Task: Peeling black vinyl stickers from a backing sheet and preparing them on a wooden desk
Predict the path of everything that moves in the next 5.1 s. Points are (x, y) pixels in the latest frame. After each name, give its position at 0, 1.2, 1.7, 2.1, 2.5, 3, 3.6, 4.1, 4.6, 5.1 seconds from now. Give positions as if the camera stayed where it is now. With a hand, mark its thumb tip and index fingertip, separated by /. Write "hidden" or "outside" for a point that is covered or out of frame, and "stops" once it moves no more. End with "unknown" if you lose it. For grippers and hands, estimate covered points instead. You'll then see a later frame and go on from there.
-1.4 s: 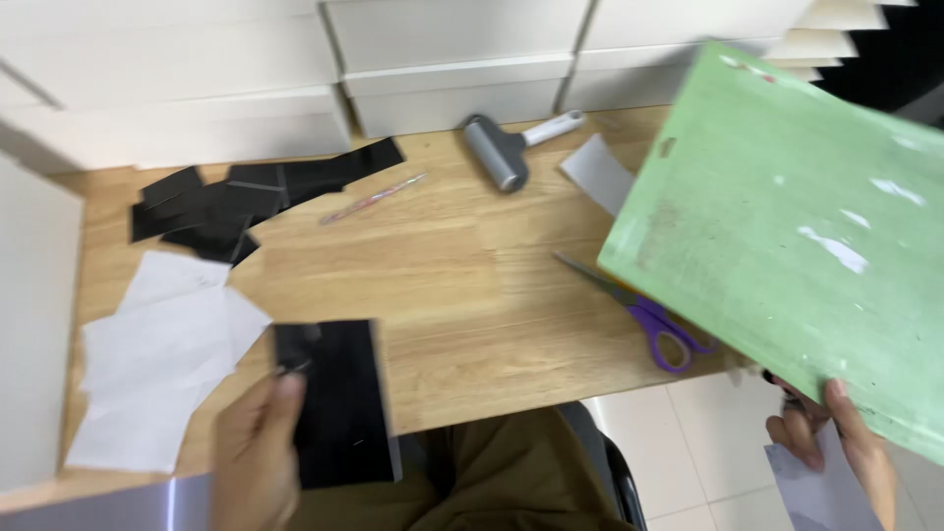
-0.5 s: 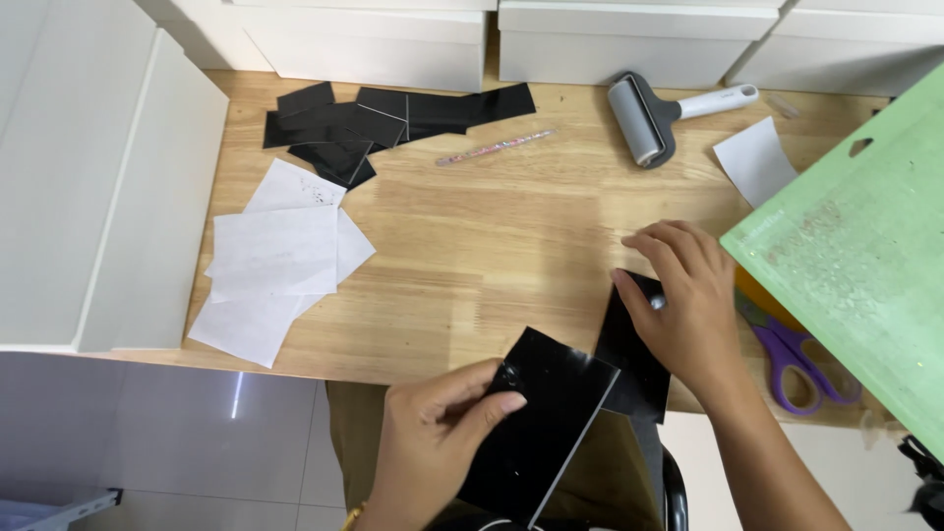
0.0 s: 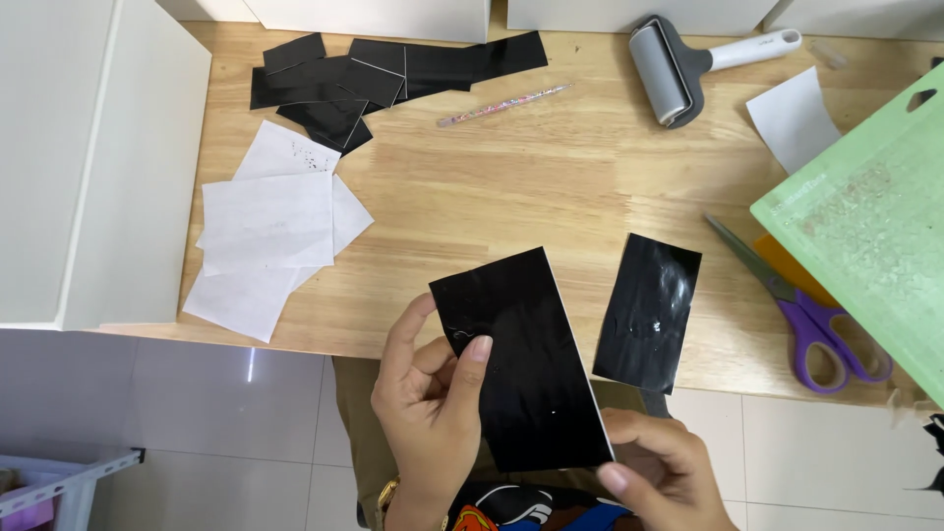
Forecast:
black vinyl sticker sheet: (524, 361) (494, 354) (482, 303) (528, 285) (531, 286) (522, 297) stops
glossy black vinyl sheet: (647, 313) (651, 299) (723, 234) stops
white transfer tape backing sheet: (267, 223) (267, 223) (267, 223) (251, 222) (208, 209) (200, 206) (218, 271) (309, 442) (507, 465) (515, 467)
white paper sheet: (240, 298) (240, 298) (240, 298) (240, 298) (278, 270) (290, 281) (255, 292) (196, 311) stops
speckled white paper sheet: (289, 158) (289, 158) (289, 158) (289, 158) (288, 181) (290, 190) (249, 224) stops
left hand: (481, 343)/(441, 299) (478, 340)/(476, 289) (347, 240)/(309, 200) (281, 253)/(268, 233) (140, 230)/(175, 235) (119, 239)/(142, 230) (51, 353)/(80, 275) (208, 335)/(282, 357) (488, 385)/(527, 329) (489, 401)/(503, 374)
right hand: (607, 469)/(595, 432) (580, 383)/(590, 332) (602, 345)/(595, 292) (571, 365)/(565, 322) (571, 358)/(571, 312) (453, 372)/(444, 314) (367, 277)/(348, 298) (417, 423)/(423, 425) (511, 353)/(518, 355) (497, 380)/(510, 384)

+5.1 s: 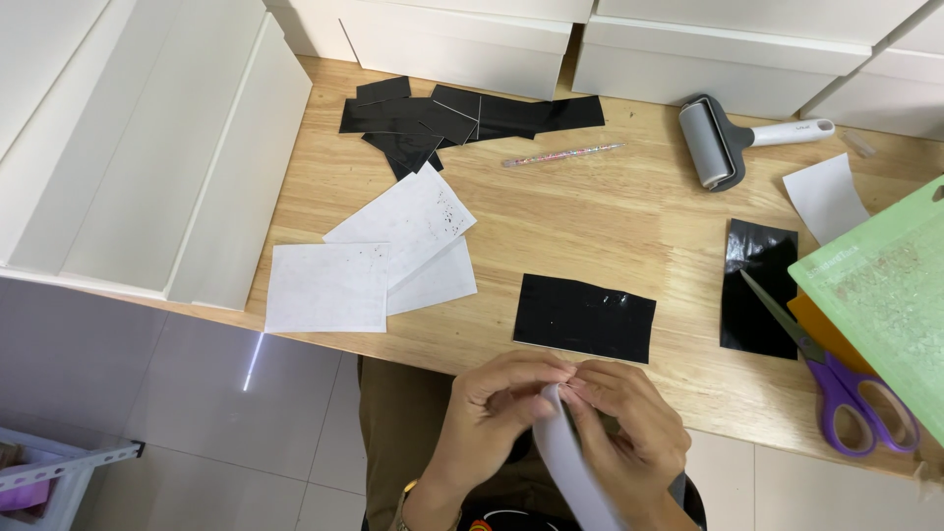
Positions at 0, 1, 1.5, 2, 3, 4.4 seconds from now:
white transfer tape backing sheet: (572, 465) (577, 427) (354, 285) (371, 225) (323, 201) (323, 201)
clear transfer film: hidden (614, 397) (746, 441) (833, 470) (819, 462) (754, 423)
white paper sheet: (327, 288) (327, 288) (327, 288) (289, 324) (310, 295) (310, 295)
speckled white paper sheet: (407, 223) (407, 223) (407, 223) (329, 229) hidden hidden
white paper sheet: (441, 277) (441, 277) (441, 277) (425, 247) (377, 215) (377, 215)
left hand: (554, 400)/(565, 379) (475, 373)/(474, 366) (294, 318)/(300, 317) (402, 281)/(328, 252) (661, 398)/(644, 306) (647, 401)/(635, 319)
right hand: (557, 386)/(570, 389) (656, 412)/(660, 406) unknown

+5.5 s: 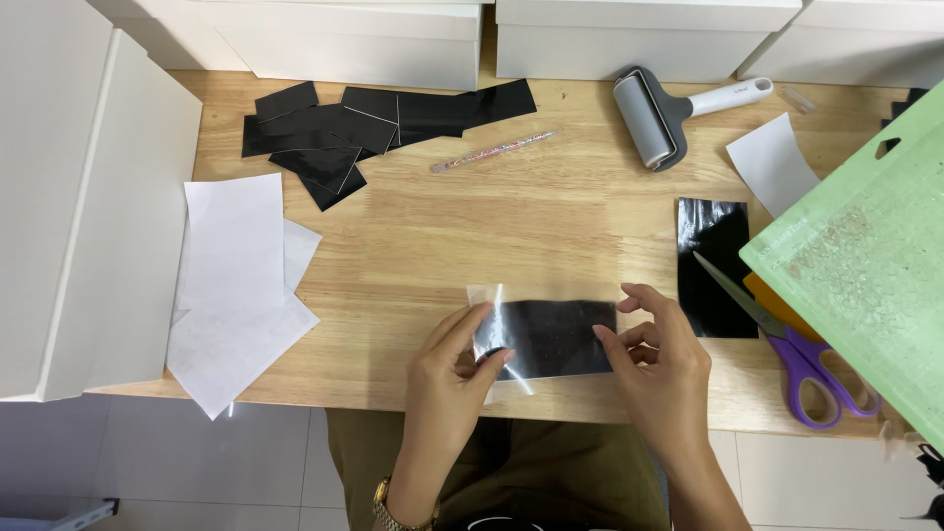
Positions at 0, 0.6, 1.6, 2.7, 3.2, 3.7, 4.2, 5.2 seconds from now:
black vinyl sticker sheet: (546, 339) (545, 339) (548, 341) (514, 321) (508, 303) (506, 315) (506, 305) (493, 332)
glossy black vinyl sheet: (715, 268) (715, 268) (715, 268) (680, 228) (671, 243) stops
clear transfer film: (538, 338) (542, 336) (549, 341) (512, 322) (506, 303) (504, 315) (505, 304) (493, 332)
orange squeegee: (773, 302) (773, 302) (773, 302) (668, 259) (508, 354) (510, 194) (483, 348) (482, 268)
left hand: (510, 354)/(489, 306) (513, 353)/(495, 303) (500, 383)/(494, 355) (540, 434)/(521, 392) (542, 422)/(524, 396) (529, 414)/(526, 389) (533, 421)/(521, 399) (504, 422)/(469, 383)
right hand: (604, 331)/(622, 294) (596, 332)/(611, 291) (695, 334)/(719, 307) (642, 275)/(675, 210) (491, 371)/(487, 309) (495, 210)/(509, 160) (470, 360)/(469, 311) (475, 278)/(468, 237)

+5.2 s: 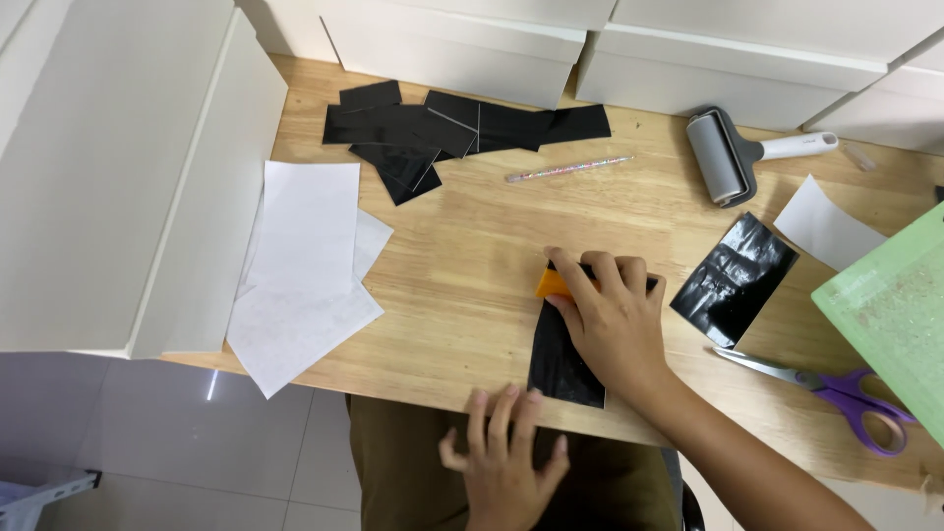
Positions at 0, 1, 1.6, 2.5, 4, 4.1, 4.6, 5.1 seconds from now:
black vinyl sticker sheet: (568, 347) (577, 393) (617, 338) (571, 340) (564, 354) (570, 352) (570, 355) (564, 360)
clear transfer film: (568, 347) (577, 393) (620, 338) (580, 335) (564, 354) (570, 352) (570, 355) (564, 360)
orange squeegee: (563, 283) (601, 319) (774, 365) (520, 368) (625, 327) (645, 299) (628, 278) (602, 294)
left hand: (562, 438)/(533, 395) (535, 427)/(539, 402) (613, 389)/(620, 400) (531, 440)/(543, 415) stops
right hand: (553, 292)/(554, 251) (583, 332)/(584, 279) (730, 367)/(788, 310) (516, 379)/(498, 337) (608, 334)/(631, 286) (631, 306)/(654, 258) (612, 286)/(630, 235) (585, 307)/(607, 252)

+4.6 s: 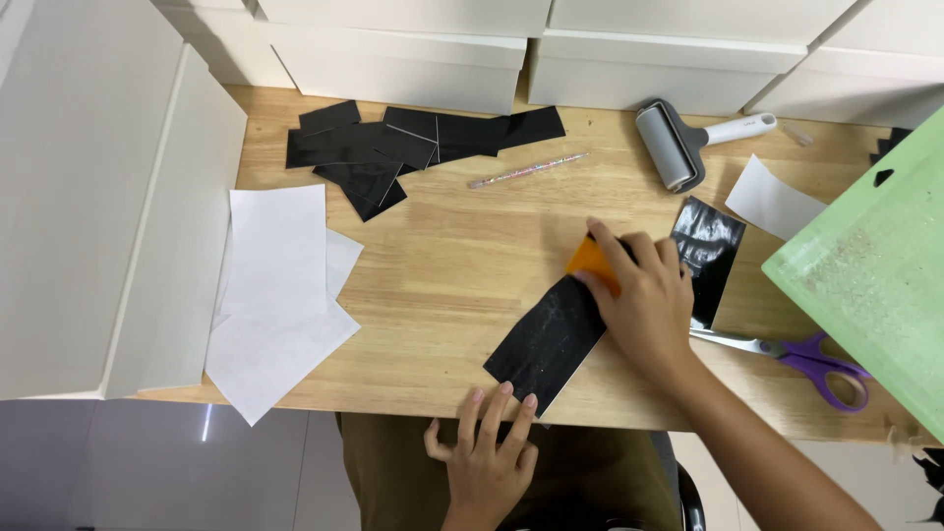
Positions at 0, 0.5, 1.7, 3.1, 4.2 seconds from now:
black vinyl sticker sheet: (549, 342) (544, 349) (559, 337) (595, 328) (584, 328)
clear transfer film: (549, 342) (544, 349) (559, 337) (592, 328) (581, 325)
orange squeegee: (596, 263) (572, 281) (671, 260) (688, 283) (688, 283)
left hand: (518, 430)/(532, 401) (517, 428)/(532, 400) (557, 416)/(546, 399) (607, 405)/(613, 399) (544, 373)/(550, 380)
right hand: (582, 272)/(593, 221) (558, 295)/(574, 240) (694, 277)/(681, 240) (611, 414)/(602, 390) (616, 395)/(605, 392)

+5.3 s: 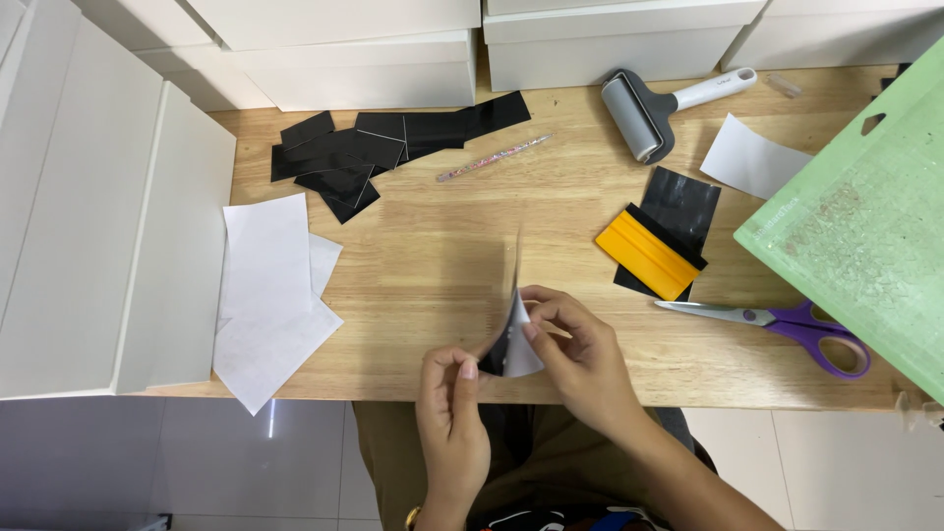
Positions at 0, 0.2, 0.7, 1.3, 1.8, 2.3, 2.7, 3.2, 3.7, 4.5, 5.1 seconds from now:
black vinyl sticker sheet: (509, 322) (469, 322) (471, 367) (487, 381) (509, 380) (497, 394) (497, 394) (499, 392) stops
left hand: (465, 362)/(476, 369) (421, 395)/(429, 387) (484, 417)/(475, 389) (478, 400)/(489, 396) (499, 408)/(512, 412) (483, 405)/(491, 411) (483, 404)/(491, 413) (483, 404)/(487, 414) (484, 401)/(492, 406) (481, 395)/(495, 395) (483, 401)/(487, 390)
right hand: (527, 327)/(524, 336) (503, 335)/(501, 341) (490, 437)/(498, 440) (526, 412)/(527, 420) (526, 387)/(524, 394) (552, 387)/(560, 399) (559, 383)/(571, 401) (565, 377)/(575, 397) (566, 365)/(565, 375) (576, 356)/(573, 359) (565, 354)/(565, 356)

